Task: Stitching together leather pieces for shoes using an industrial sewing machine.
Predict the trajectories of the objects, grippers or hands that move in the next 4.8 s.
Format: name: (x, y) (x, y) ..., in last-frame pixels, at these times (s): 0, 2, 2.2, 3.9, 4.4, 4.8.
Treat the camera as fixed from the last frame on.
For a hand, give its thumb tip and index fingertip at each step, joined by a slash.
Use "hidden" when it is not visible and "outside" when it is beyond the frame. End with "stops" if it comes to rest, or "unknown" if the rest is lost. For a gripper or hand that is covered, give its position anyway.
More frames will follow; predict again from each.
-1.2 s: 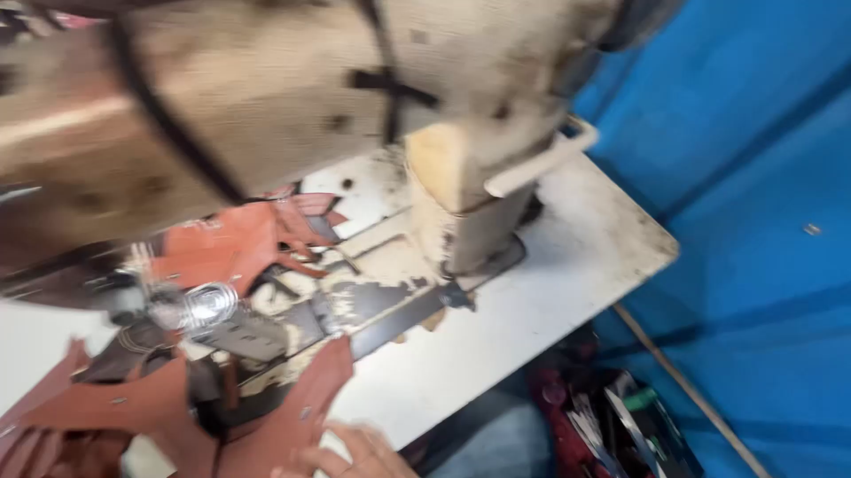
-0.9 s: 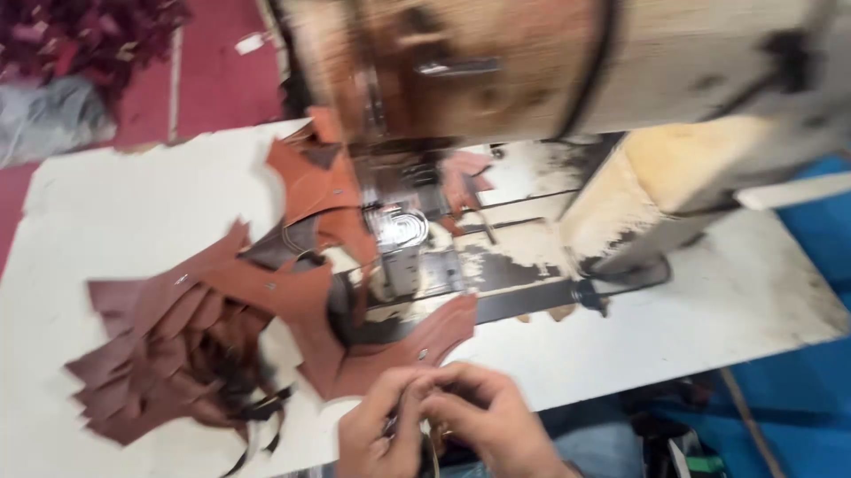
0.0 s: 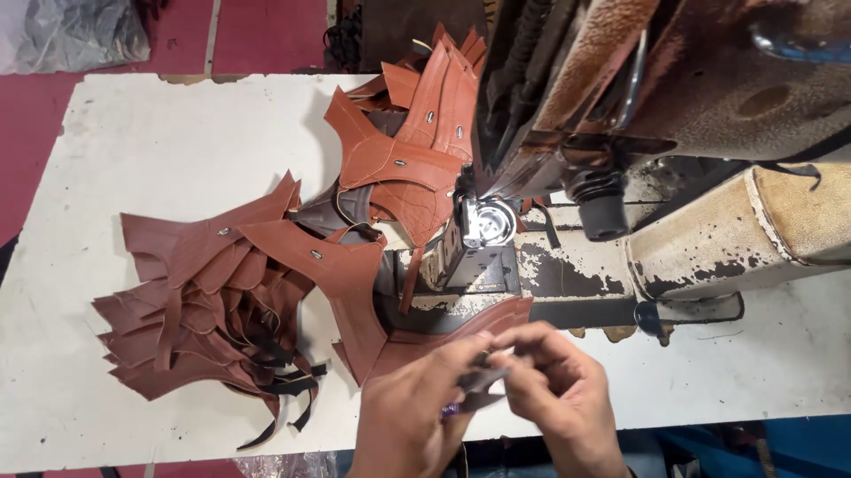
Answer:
purple thread snips: (463, 402) hidden hidden (392, 353) (506, 327) (486, 337)
right hand: (507, 366)/(504, 353) (542, 243)/(522, 256) (548, 268)/(511, 273) unknown

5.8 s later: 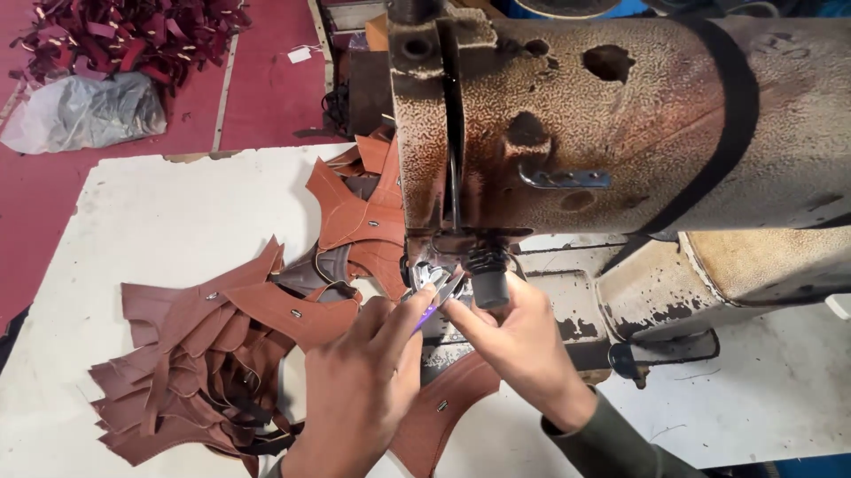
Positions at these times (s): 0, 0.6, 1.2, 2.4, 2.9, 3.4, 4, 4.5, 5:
purple thread snips: (428, 312) (401, 342) (422, 350) (439, 377) (451, 354) (586, 410) (707, 355) stops
metal bobbin cover: (625, 361) (625, 361) (625, 361) (625, 361) (625, 361) (625, 361) (610, 352) (447, 291) (427, 302)
left hand: (412, 331)/(424, 293) (397, 361)/(400, 325) (443, 347)/(440, 319) (464, 378)/(456, 367) (484, 348)/(430, 268) (608, 422)/(614, 409) (406, 445)/(382, 404) (414, 447)/(391, 414) (410, 448)/(386, 415)
right hand: (450, 304)/(445, 283) (527, 305)/(536, 305) (559, 343)/(563, 347) unknown

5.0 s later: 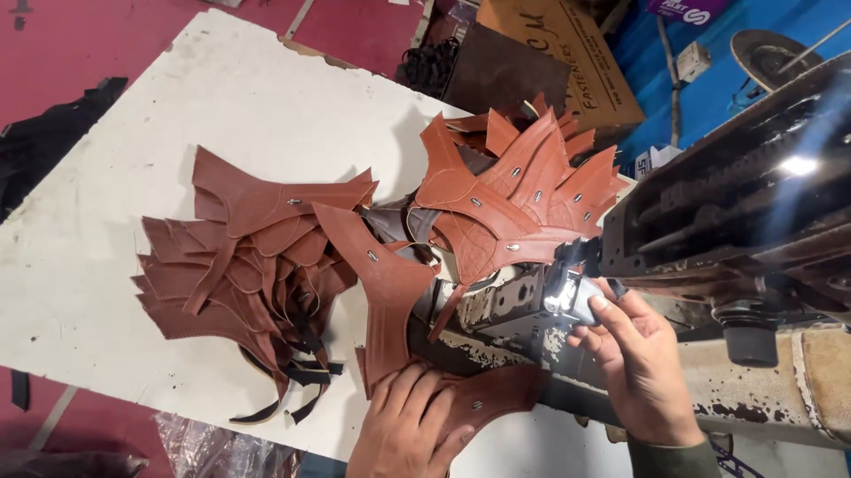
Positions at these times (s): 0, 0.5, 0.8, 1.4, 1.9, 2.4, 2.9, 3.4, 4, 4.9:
metal bobbin cover: (585, 300) (585, 300) (606, 300) (590, 297) (601, 294) (613, 299) (600, 290) (598, 290) (577, 280) (612, 292)
left hand: (470, 432)/(448, 388) (468, 427)/(445, 387) (465, 425)/(445, 388) (473, 426)/(452, 387) (481, 426)/(462, 387) (488, 429)/(475, 385) (484, 423)/(471, 382) (480, 420)/(468, 378) (473, 412)/(461, 373) (473, 418)/(463, 376)
right hand: (611, 300)/(599, 291) (608, 303)/(601, 300) (628, 302)/(615, 302) (615, 302)/(594, 288) (612, 304)/(594, 298) (618, 306)/(603, 289) (627, 315)/(614, 265) (622, 299)/(605, 277) (618, 293)/(588, 281) (646, 296)/(626, 286)

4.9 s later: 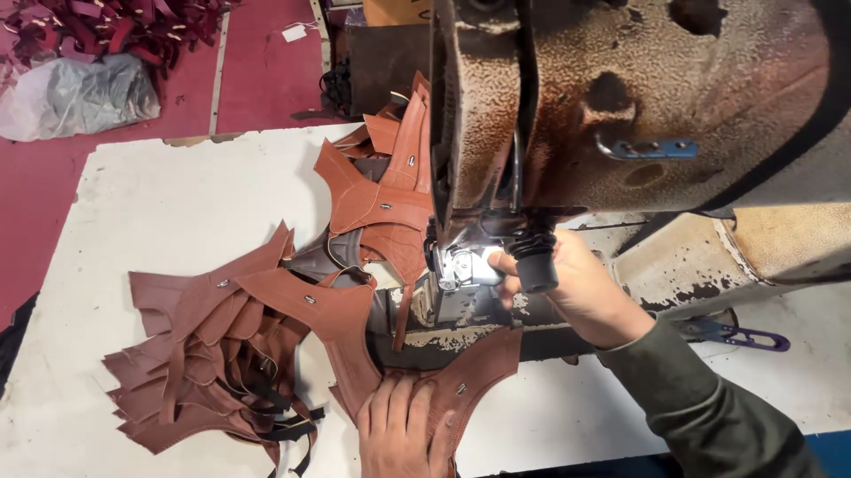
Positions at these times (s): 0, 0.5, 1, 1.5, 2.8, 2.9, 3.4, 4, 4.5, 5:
metal bobbin cover: (476, 267) (469, 270) (463, 274) (453, 269) stops
brown leather sandal upper: (332, 313) (332, 313) (332, 313) (332, 313) (313, 284) (357, 240) (398, 268) (391, 258) (395, 257) (396, 263)
left hand: (445, 417)/(424, 384) (447, 415)/(425, 385) (446, 420)/(425, 388) (420, 406)/(406, 379) (354, 298)/(346, 266) (383, 260)/(374, 224) (408, 299)/(419, 263) (386, 294)/(415, 268) (385, 274)/(418, 258) (385, 295)/(414, 271)
right hand: (505, 257)/(493, 253) (496, 266)/(492, 267) (494, 288)/(484, 265) (506, 246)/(503, 240) (463, 308)/(437, 296) (477, 290)/(454, 280) (477, 276)/(492, 276) (458, 275)/(455, 255) stops

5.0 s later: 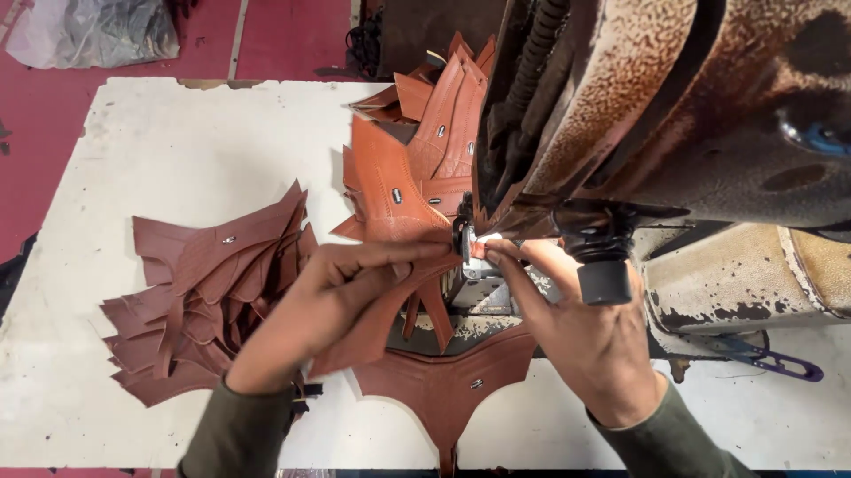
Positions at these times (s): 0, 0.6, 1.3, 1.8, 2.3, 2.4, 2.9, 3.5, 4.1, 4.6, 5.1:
brown leather sandal upper: (415, 239) (408, 279) (447, 298) (457, 269) (437, 239) (432, 247) (451, 279) (448, 237) (434, 226) (412, 205) (420, 192)
left hand: (401, 277)/(438, 251) (431, 316)/(444, 281) (432, 276)/(434, 241) (423, 242)/(438, 222) (412, 235)/(417, 219) (413, 255)/(429, 235) (446, 291)/(434, 239) (414, 210)/(409, 173) (434, 272)/(442, 246) (428, 246)/(434, 222) (418, 220)/(382, 173)
right hand: (499, 263)/(503, 238) (495, 311)/(502, 279) (460, 384)/(487, 299) (482, 321)/(498, 241) (503, 286)/(491, 248) (492, 287)/(501, 241) (490, 323)/(489, 263) (494, 296)/(499, 241) (533, 292)/(530, 260) (523, 291)/(511, 242) (765, 290)/(755, 256)

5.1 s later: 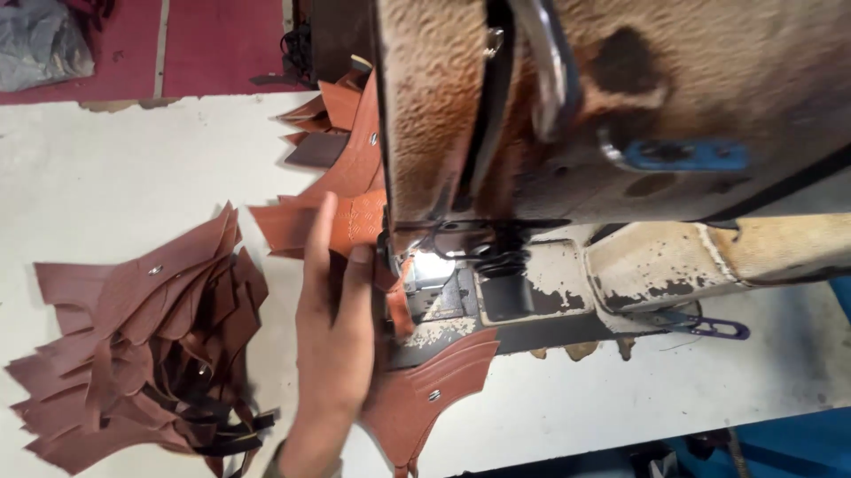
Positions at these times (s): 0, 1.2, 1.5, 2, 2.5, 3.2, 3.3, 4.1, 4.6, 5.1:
brown leather sandal upper: (352, 223) (297, 318) stops
brown leather sandal upper: (410, 402) (406, 429) (407, 428) (388, 449) (336, 302) (364, 274) (363, 273) (333, 280) (355, 331) (378, 337)
left hand: (356, 249)/(320, 202) (410, 450)/(385, 388) (429, 455)/(393, 386) (392, 445)/(380, 412) (365, 336)/(315, 277) (378, 259)/(385, 250) (376, 252)/(391, 246) (363, 297)/(383, 277) (386, 373)/(387, 324) (379, 307)/(378, 270)
right hand: (688, 297)/(677, 264) (497, 426)/(490, 426) (496, 432)/(493, 415) (424, 436)/(419, 414) (442, 340)/(481, 262) (418, 360)/(421, 321) (419, 359)/(420, 322) (472, 324)/(415, 273) (437, 367)/(421, 348) (413, 400)/(441, 328)

